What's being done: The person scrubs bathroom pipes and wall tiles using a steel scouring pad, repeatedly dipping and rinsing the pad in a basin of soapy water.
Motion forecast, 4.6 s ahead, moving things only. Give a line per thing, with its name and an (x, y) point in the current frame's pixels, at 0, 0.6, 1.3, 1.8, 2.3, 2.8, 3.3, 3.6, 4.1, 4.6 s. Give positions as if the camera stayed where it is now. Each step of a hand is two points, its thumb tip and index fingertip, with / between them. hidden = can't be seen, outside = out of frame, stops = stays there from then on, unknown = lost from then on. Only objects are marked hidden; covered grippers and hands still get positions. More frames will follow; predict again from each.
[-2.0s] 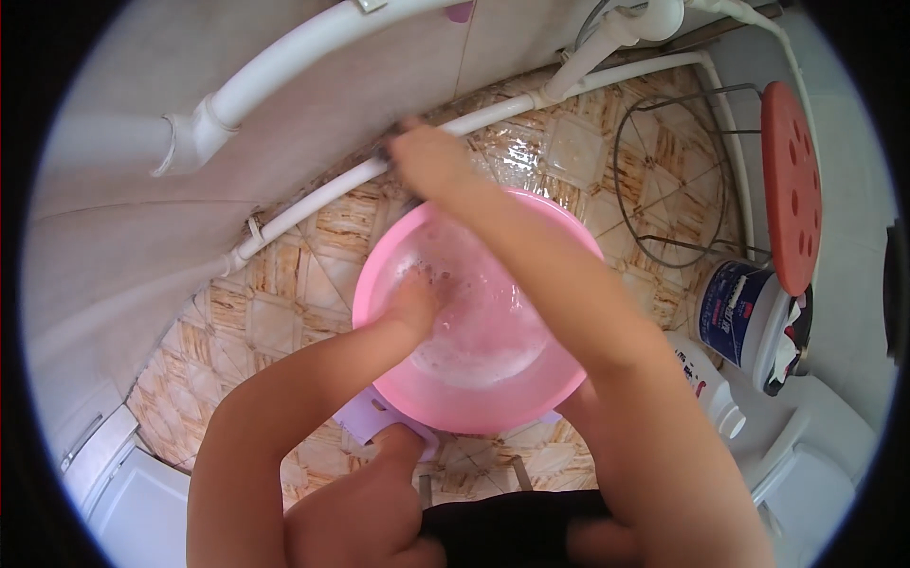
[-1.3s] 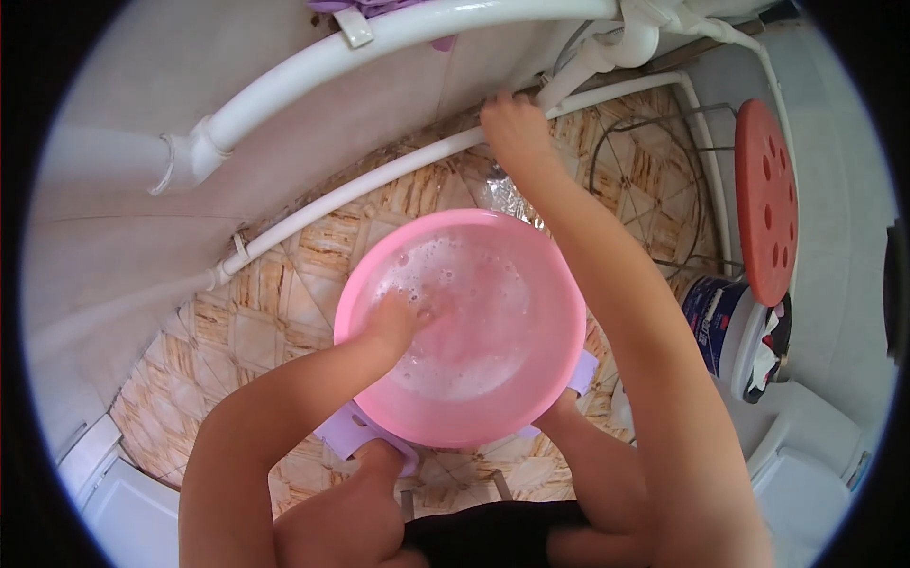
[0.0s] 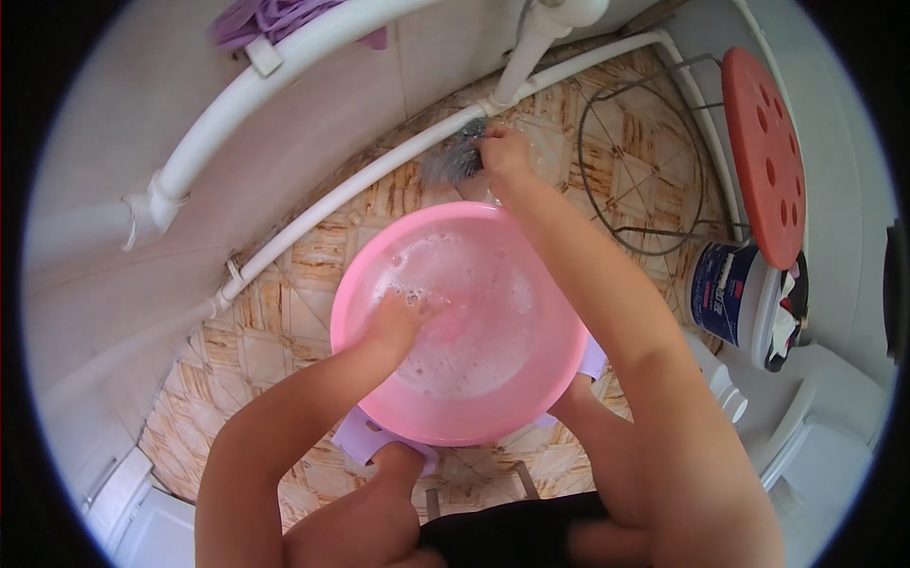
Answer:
steel scouring pad: (462, 151) (489, 148) (556, 95) (517, 99) (527, 113) (521, 98) (547, 87) (546, 76) (547, 99) (550, 96)
left hand: (402, 328)/(440, 306) (395, 330)/(422, 312) (402, 323)/(439, 301) (396, 331)/(423, 309) (398, 334)/(422, 310) (401, 333)/(429, 310) (402, 331)/(418, 317) (408, 325)/(427, 308) stops
right hand: (486, 136)/(484, 133) (514, 129)/(514, 120) (554, 79)/(555, 76) (531, 86)/(532, 86) (538, 96)/(546, 89) (534, 82)/(536, 78) (550, 76)/(550, 64) (549, 78)/(544, 74) (547, 82)/(541, 69) (540, 76)/(531, 72)

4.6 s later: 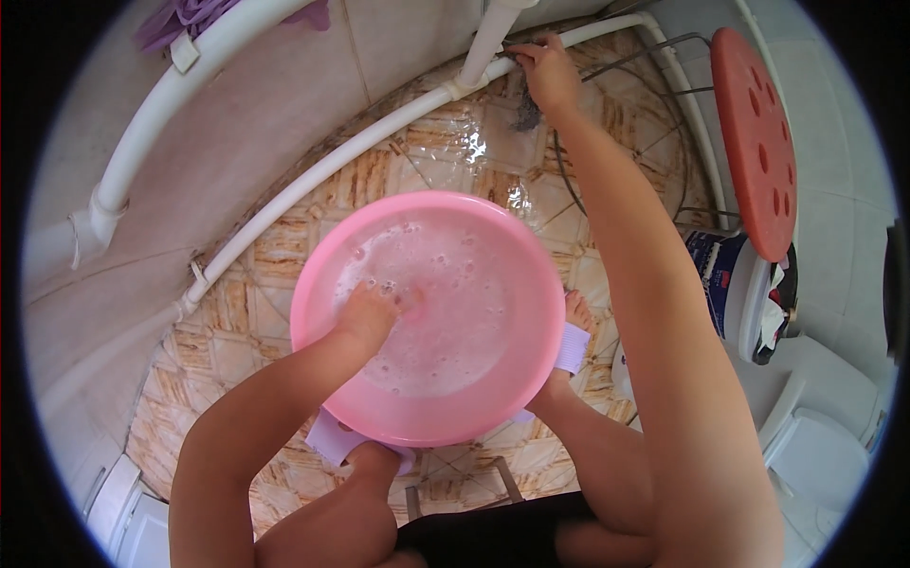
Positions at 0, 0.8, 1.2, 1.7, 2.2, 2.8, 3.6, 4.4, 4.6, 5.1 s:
steel scouring pad: (525, 78) (487, 103) (513, 88) (522, 93) (427, 273) (511, 87) (524, 58) (496, 162) (451, 316) (451, 316)
left hand: (381, 319)/(401, 301) (374, 326)/(390, 310) (378, 324)/(391, 311) (380, 316)/(389, 309) (372, 331)/(380, 322) (374, 325)/(415, 297) (374, 329)/(405, 305) (375, 327)/(402, 299) stops
right hand: (514, 57)/(504, 53) (500, 67)/(493, 60) (517, 62)/(508, 55) (518, 62)/(509, 52) (435, 292)/(419, 274) (520, 76)/(520, 58) (535, 45)/(532, 43) (490, 152)/(486, 123) (515, 288)/(510, 247) (548, 417)/(549, 403)

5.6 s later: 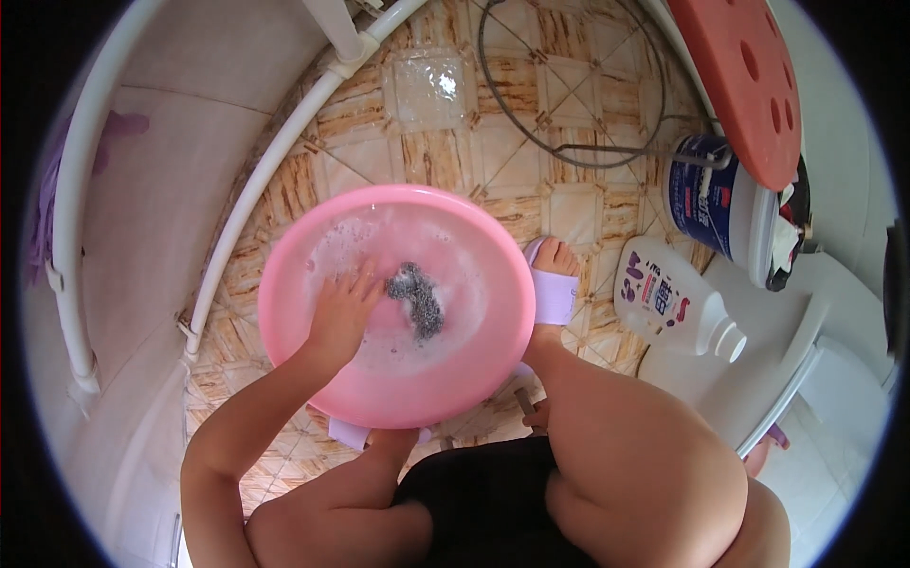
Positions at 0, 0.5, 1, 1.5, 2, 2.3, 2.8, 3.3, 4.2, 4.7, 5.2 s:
red stool with wire legs: (742, 74) (742, 74) (742, 74) (767, 59) hidden hidden hidden outside (275, 554) (255, 547) (255, 547)
small metal-framed seat: (489, 426) (536, 416) stops
left hand: (354, 316)/(377, 281) (354, 313)/(373, 266) (348, 343)/(351, 270) (276, 385)/(242, 325) (228, 513)/(183, 484) (295, 524)/(255, 503) (314, 545)/(286, 531) (366, 531)/(352, 525) (363, 543)/(344, 532) outside/(290, 562) (299, 397)/(270, 343)
right hand: (593, 432)/(585, 410) (619, 414)/(604, 391) (603, 310)/(598, 286) (731, 138)/(728, 112) unknown

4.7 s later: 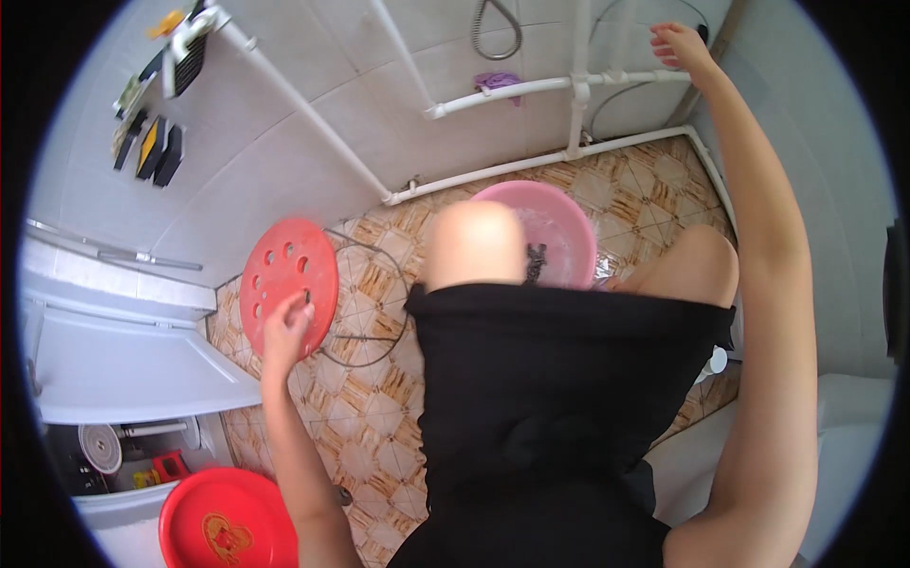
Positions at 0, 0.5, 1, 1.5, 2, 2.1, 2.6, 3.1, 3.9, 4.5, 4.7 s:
steel scouring pad: (535, 261) (535, 261) (535, 261) (535, 261) (598, 212) (596, 215) (608, 72) (622, 72) (603, 55) (627, 74) (647, 68)
pink plastic basin: (540, 241) (536, 234) (559, 225) (582, 219) stops
left hand: (310, 311)/(304, 297) (480, 210)/(484, 194) (534, 246)/(550, 224) (559, 267)/(561, 223) (552, 276)/(547, 269) (554, 267)/(551, 258) (561, 272)/(558, 252) (551, 276)/(548, 274) (561, 269)/(565, 252) (560, 269)/(563, 238) (565, 274)/(563, 248)
right hand: (653, 31)/(645, 30) (585, 231)/(588, 227) (606, 218)/(607, 216) (602, 207)/(604, 193) (600, 223)/(595, 209) (599, 229)/(591, 215) (605, 86)/(606, 76) (633, 86)/(634, 83) (595, 78)/(591, 67) (628, 79)/(630, 74) (644, 73)/(645, 72)

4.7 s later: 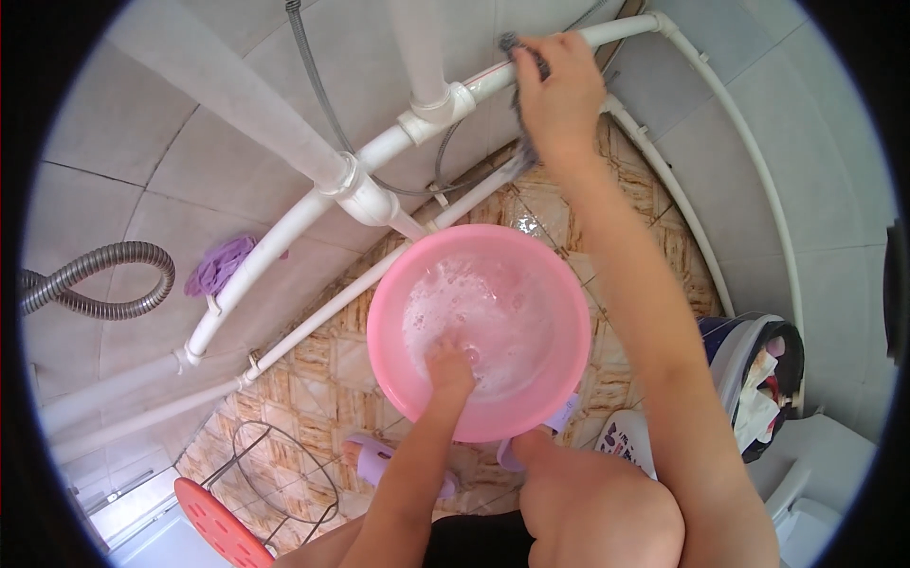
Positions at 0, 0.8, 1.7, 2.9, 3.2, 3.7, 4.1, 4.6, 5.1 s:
steel scouring pad: (523, 74) (461, 91) (454, 130) (496, 55) (658, 38) outside (432, 5) outside (340, 10)
left hand: (477, 376)/(464, 339) (475, 376)/(455, 338) (463, 374)/(452, 357) (468, 374)/(449, 346) (468, 375)/(456, 359) (470, 377)/(458, 364) (479, 377)/(468, 362) (482, 356)/(467, 340) (488, 355)/(472, 328)
right hand: (517, 55)/(517, 49) (481, 89)/(479, 75) (467, 95)/(477, 100) (482, 70)/(483, 41) (638, 18)/(638, 11) outside (456, 17)/outside outside outside

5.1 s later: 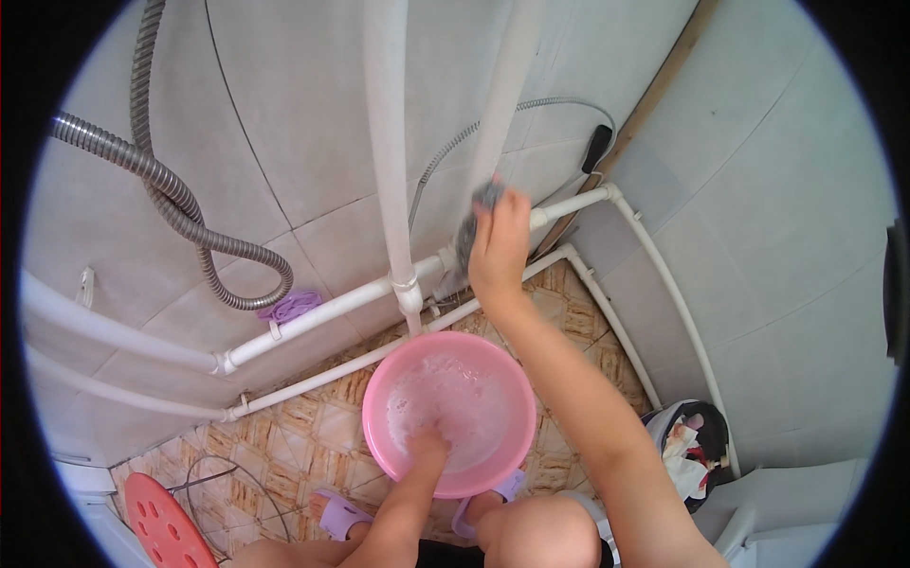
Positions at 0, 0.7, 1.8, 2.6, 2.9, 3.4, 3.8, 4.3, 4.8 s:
steel scouring pad: (478, 216) (624, 62) (451, 403) (518, 149) (557, 99) (554, 151) (532, 142) (564, 110) (540, 137)
thin metal sprayer hose: (458, 139) (458, 139) (458, 139) (343, 91) (335, 45) (308, 53) (557, 90) (292, 41) (292, 41)
left hand: (450, 442)/(438, 419) (453, 442)/(440, 432) (444, 450)/(435, 444) (451, 452)/(439, 440) (455, 451)/(441, 428) (457, 447)/(440, 421) (455, 449)/(439, 434) (457, 448)/(441, 433) (456, 449)/(441, 440)
right hand: (488, 192)/(502, 164) (613, 40)/(631, 45) (458, 412)/(453, 399) (522, 136)/(523, 119) (563, 99)/(568, 89) (559, 142)/(567, 140) (535, 161)/(537, 155) (562, 117)/(570, 111) (541, 143)/(547, 136)

